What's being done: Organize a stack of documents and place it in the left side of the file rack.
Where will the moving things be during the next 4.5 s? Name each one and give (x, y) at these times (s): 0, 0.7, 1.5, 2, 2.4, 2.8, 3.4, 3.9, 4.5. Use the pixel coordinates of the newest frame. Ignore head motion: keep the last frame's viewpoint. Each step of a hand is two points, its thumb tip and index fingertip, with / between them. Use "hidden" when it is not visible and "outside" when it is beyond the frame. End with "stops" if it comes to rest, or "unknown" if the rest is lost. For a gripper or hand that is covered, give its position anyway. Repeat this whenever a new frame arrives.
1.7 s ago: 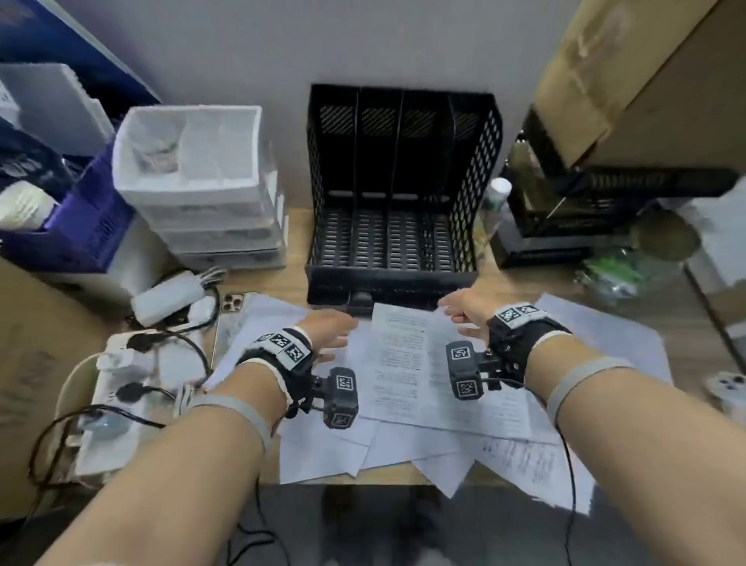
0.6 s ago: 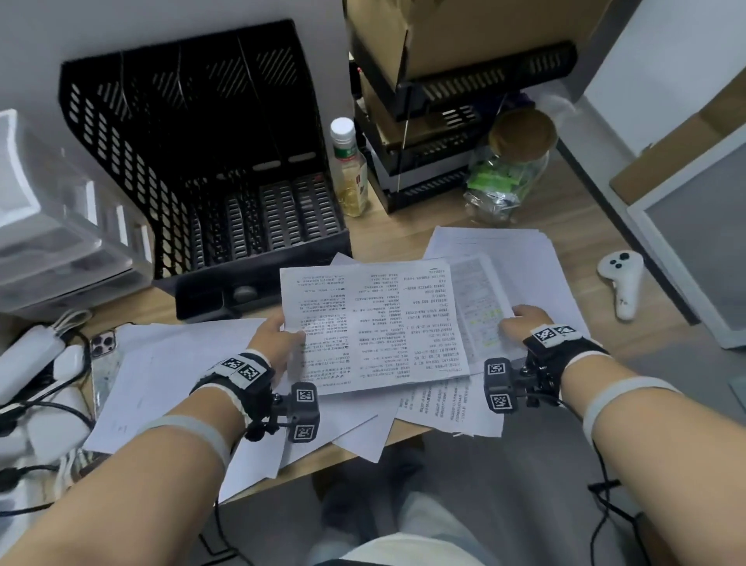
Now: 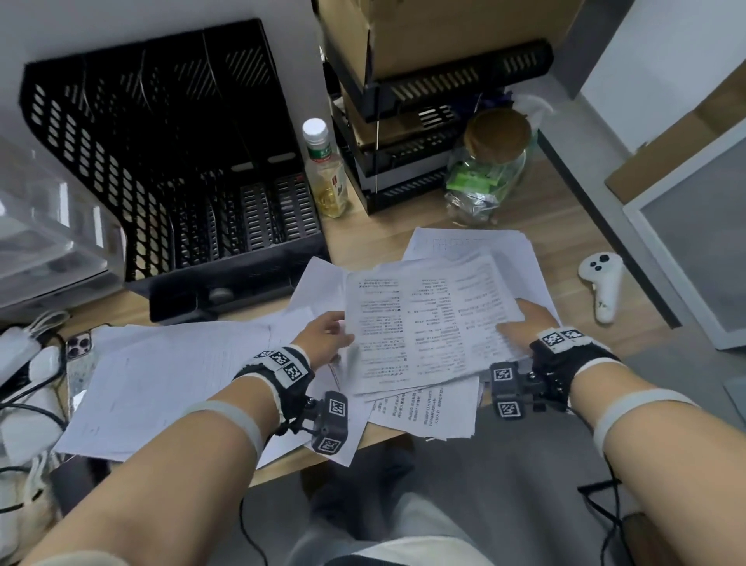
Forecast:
stack of densely printed sheets and forms: (425, 323) (362, 290) (207, 303) (274, 324) (207, 390) (186, 389) (192, 387) (218, 385) (194, 364)
left hand: (351, 337)/(349, 320) (286, 323)/(294, 300) (132, 440)/(140, 447) (148, 408)/(150, 405) (154, 411)/(163, 390) (123, 425)/(129, 416) (126, 426)/(134, 412) (163, 411)/(170, 404) (216, 400)/(228, 385)
right hand: (501, 324)/(503, 311) (436, 318)/(427, 299) (276, 323)/(288, 318) (335, 356)/(347, 355) (283, 348)/(306, 350) (322, 394)/(352, 372) (320, 401)/(355, 395) (405, 283)/(409, 298) (336, 416)/(330, 405)

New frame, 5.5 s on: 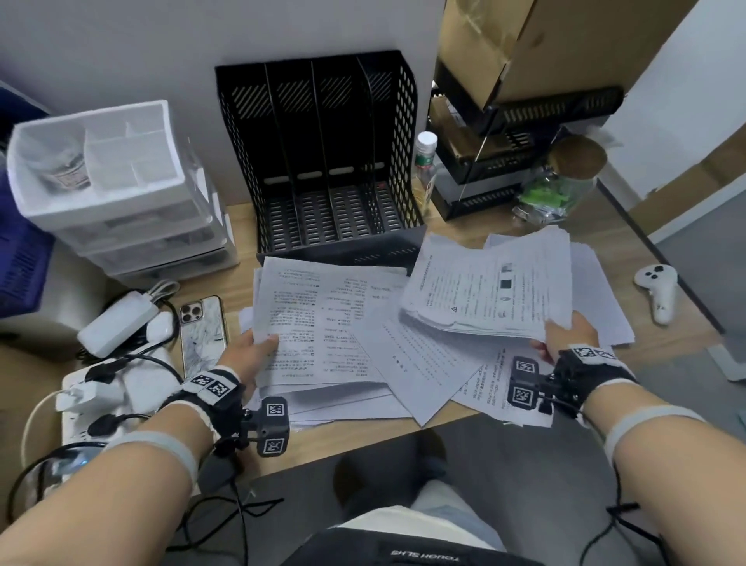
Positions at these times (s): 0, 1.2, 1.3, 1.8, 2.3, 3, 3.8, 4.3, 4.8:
stack of densely printed sheets and forms: (326, 323) (452, 308) (473, 297) (501, 236) (532, 256) (519, 250) (491, 298) (580, 282) (580, 282)
left hand: (276, 339)/(281, 334) (373, 330)/(377, 322) (391, 321)/(393, 314) (423, 285)/(428, 287) (445, 296)/(450, 294) (429, 291)/(430, 291) (412, 314)/(399, 310) (536, 271)/(530, 271) (613, 306)/(606, 310)
right hand: (554, 321)/(549, 316) (534, 380)/(526, 374) (524, 371)/(517, 363) (533, 298)/(519, 283) (594, 353)/(624, 354) (698, 281)/(683, 264) outside outside outside

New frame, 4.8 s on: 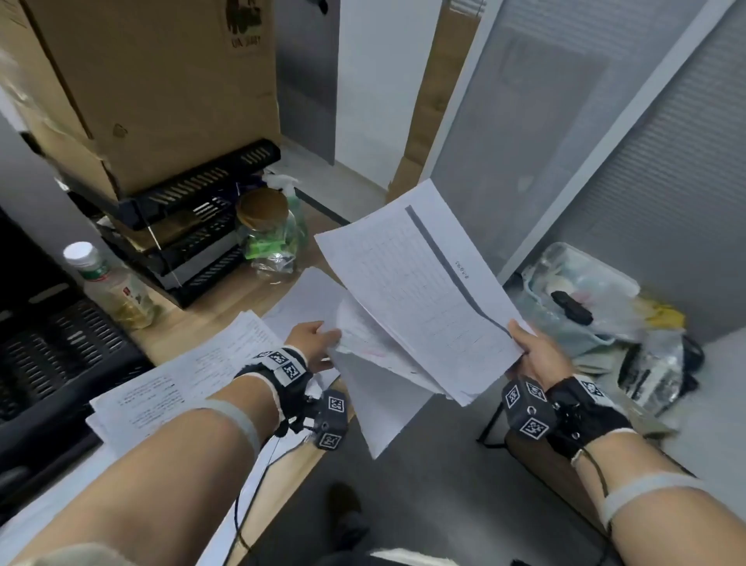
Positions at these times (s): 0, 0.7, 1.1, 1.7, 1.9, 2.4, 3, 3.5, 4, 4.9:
stack of densely printed sheets and forms: (186, 385) (237, 369) (211, 396) (194, 391) (197, 385) (205, 362) (148, 381) (163, 386) (143, 368) outside
left hand: (340, 331)/(341, 334) (161, 419)/(164, 402) (132, 515)/(134, 483) (152, 447)/(142, 463) (148, 429)/(154, 446) (158, 440)/(155, 419) (92, 424)/(95, 419) (118, 435)/(101, 424) (74, 429)/(64, 425) outside
right hand: (506, 323)/(491, 319) (421, 309)/(416, 303) (333, 313)/(326, 311) (283, 364)/(272, 350) (275, 359)/(272, 354) (276, 319)/(277, 283) (238, 338)/(236, 323) (244, 348)/(233, 340) (218, 306)/(224, 315) outside

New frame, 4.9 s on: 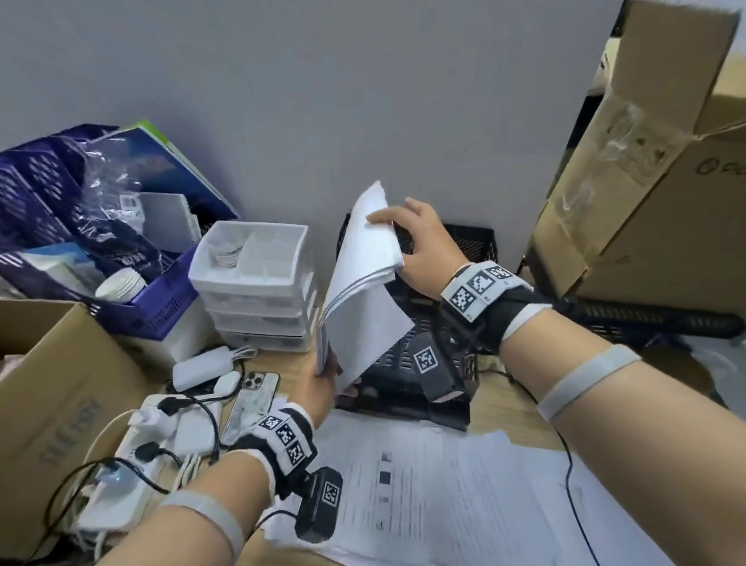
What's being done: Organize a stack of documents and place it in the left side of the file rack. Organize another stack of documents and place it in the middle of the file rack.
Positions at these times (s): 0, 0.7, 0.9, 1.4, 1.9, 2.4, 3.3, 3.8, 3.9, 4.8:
stack of densely printed sheets and forms: (361, 286) (380, 266) (382, 259) (350, 286) (357, 281) (356, 283) (353, 301) stops
stack of instruction sheets with icons: (390, 490) (390, 490) (390, 490) (390, 490) (390, 490) (390, 490) (390, 490) (410, 488) (429, 477) (387, 512)
left hand: (334, 353)/(345, 362) (337, 351)/(341, 307) (351, 336)/(354, 306) (342, 335)/(341, 339) (329, 327)/(337, 329) (322, 323)/(334, 316) (301, 460)/(285, 445) (329, 514)/(320, 497) (351, 522)/(346, 508) (325, 464)/(340, 461)
right hand: (389, 258)/(370, 231) (400, 232)/(373, 218) (395, 223)/(367, 208) (340, 265)/(332, 250) (354, 266)/(342, 244) (356, 268)/(342, 245) (431, 487)/(449, 473) (487, 508)/(479, 486) (505, 514)/(499, 492) (442, 506)/(433, 492)

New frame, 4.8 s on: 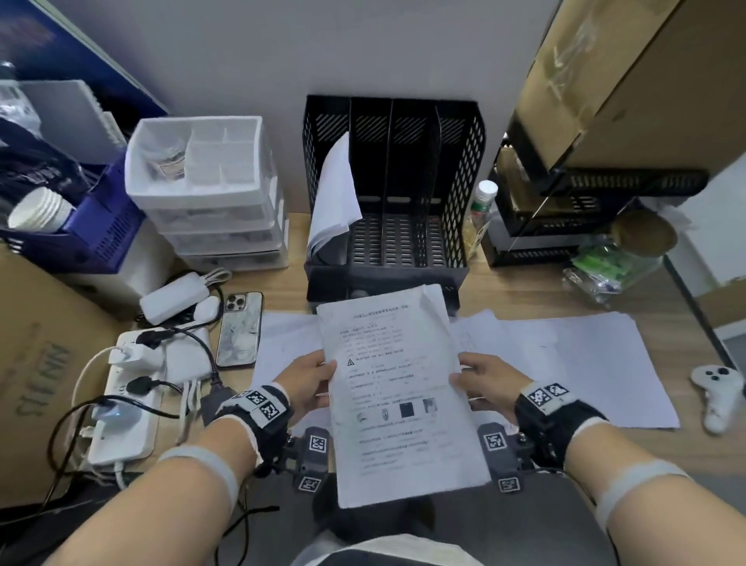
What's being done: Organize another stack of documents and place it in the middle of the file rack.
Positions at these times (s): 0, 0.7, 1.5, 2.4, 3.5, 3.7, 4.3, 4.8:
stack of instruction sheets with icons: (399, 393) (339, 370) (340, 358) (376, 389) (497, 168) (469, 181) (449, 169) (453, 212)
stack of Chinese text pages: (478, 336) (478, 336) (461, 365) (469, 382) stops
left hand: (334, 364)/(347, 360) (296, 362)/(303, 363) (318, 364)/(311, 366) (333, 384)/(336, 377) (408, 241)/(418, 233) (423, 232)/(433, 217) (447, 176)/(433, 166) (445, 237)/(444, 250)
right hand: (452, 378)/(442, 368) (507, 400)/(523, 379) (512, 425)/(511, 406) (545, 415)/(567, 404) (531, 221)/(525, 193) (498, 220)/(492, 196) (443, 232)/(442, 224) (480, 261)/(476, 251)

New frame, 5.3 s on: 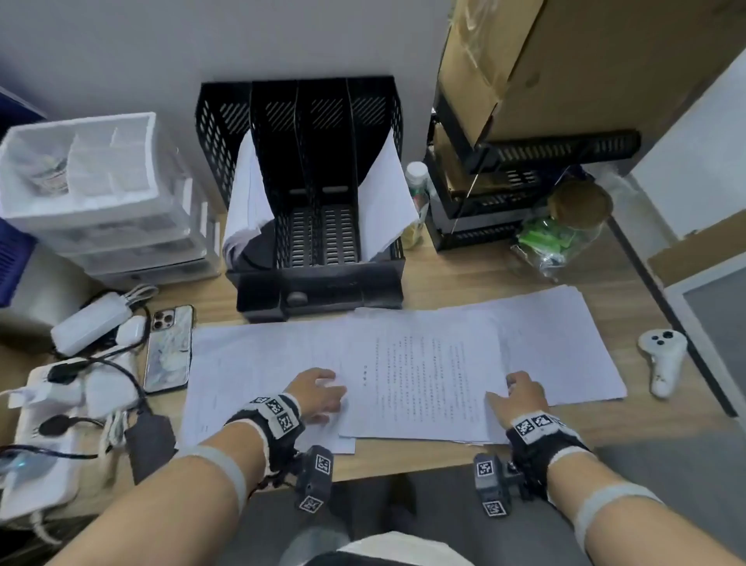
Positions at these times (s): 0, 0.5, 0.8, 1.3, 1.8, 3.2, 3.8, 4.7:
stack of Chinese text pages: (422, 376) (448, 363) (415, 346) (319, 359) (327, 388) (360, 381) (370, 359) (379, 221)
left hand: (345, 393)/(338, 380) (379, 395)/(360, 389) (407, 377)/(407, 372) (282, 376)/(274, 370) (295, 404)/(292, 393) (315, 396)/(325, 388) (346, 336)/(343, 318) (291, 234)/(306, 216)
right hand: (492, 396)/(507, 386) (521, 385)/(515, 374) (481, 389)/(477, 365) (495, 425)/(518, 412) (499, 405)/(497, 409) (441, 400)/(459, 380) (412, 354)/(402, 346) (469, 275)/(448, 262)

